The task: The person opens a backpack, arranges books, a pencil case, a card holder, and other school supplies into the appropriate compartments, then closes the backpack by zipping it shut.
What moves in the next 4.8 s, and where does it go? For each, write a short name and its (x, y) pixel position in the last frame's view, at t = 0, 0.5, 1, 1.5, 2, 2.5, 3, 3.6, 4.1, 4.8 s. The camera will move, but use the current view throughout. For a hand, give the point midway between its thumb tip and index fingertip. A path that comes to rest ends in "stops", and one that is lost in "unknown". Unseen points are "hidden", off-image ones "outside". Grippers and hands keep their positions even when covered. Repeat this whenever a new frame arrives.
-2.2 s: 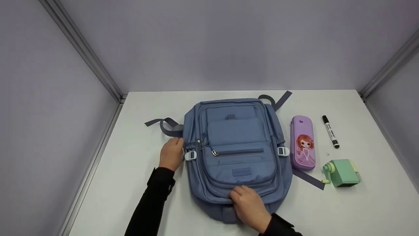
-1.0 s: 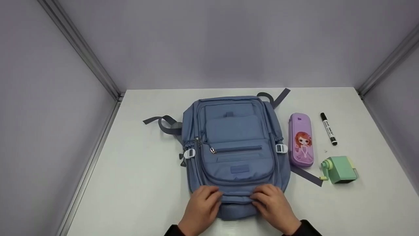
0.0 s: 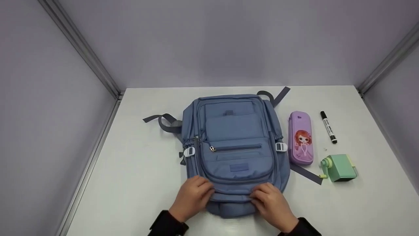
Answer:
left hand: (213, 185) (183, 142) (188, 139) (194, 153) (200, 188) (230, 204) (248, 204) (222, 192) (230, 192) (224, 189)
right hand: (250, 196) (251, 197) (246, 194) (246, 192) (246, 192) (246, 192) (248, 191) (236, 199) (244, 200) (281, 189)

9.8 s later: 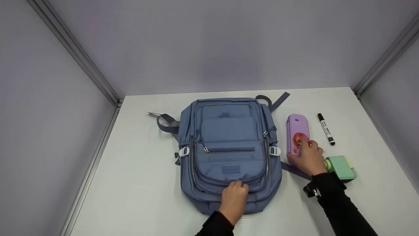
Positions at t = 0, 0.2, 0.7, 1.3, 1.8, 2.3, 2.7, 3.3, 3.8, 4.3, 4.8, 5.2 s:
purple cartoon pencil case: (299, 139) (298, 139) (299, 139) (306, 146) (296, 178) (245, 171) (241, 165) stops
green crank pencil sharpener: (340, 168) (340, 168) (340, 168) (340, 168) (340, 168) (340, 168) (340, 168) (340, 168) (338, 170) (338, 169) (290, 165) (267, 158)
left hand: (243, 189) (243, 188) (234, 193) (231, 171) (231, 140) (230, 142) (232, 144) stops
right hand: (294, 145) (293, 147) (293, 148) (307, 158) (299, 190) (247, 175) (234, 160) (262, 161) (342, 170) (343, 171) (297, 165) (273, 155)

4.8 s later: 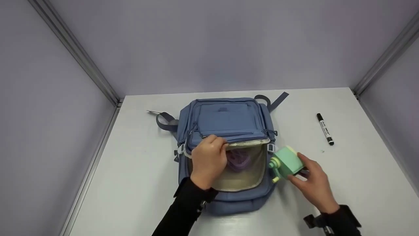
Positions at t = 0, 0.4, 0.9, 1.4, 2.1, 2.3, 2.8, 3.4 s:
green crank pencil sharpener: (287, 163) (264, 155) (253, 153) (247, 152) (235, 159) (235, 159) hidden hidden
left hand: (227, 141) (228, 142) (230, 143) (229, 144) (229, 145) (228, 147) (230, 173) (227, 191)
right hand: (294, 163) (271, 154) (259, 147) (255, 145) (247, 157) (264, 156) (277, 135) (271, 137)

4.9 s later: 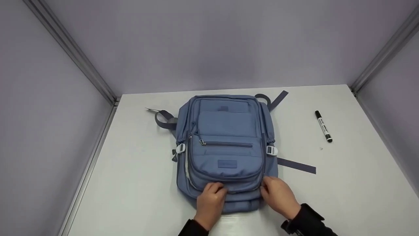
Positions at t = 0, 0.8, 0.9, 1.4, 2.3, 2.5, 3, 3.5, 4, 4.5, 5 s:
left hand: (227, 189) (229, 190) (231, 192) (239, 201) (236, 200) (225, 196) (185, 186) (174, 164) (176, 135) (179, 122) (178, 122)
right hand: (263, 188) (233, 203) (234, 203) (252, 189) (241, 190) stops

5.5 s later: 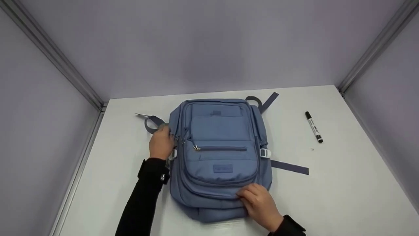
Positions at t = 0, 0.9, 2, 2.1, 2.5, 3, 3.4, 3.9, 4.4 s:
left hand: (172, 133) (188, 126) (173, 149) (174, 153) (179, 171) (193, 190) (216, 194) (238, 200) (232, 195)
right hand: (239, 195) (242, 182) (233, 173) (233, 173) (232, 173) (232, 173) (233, 171) (234, 170) (238, 175)

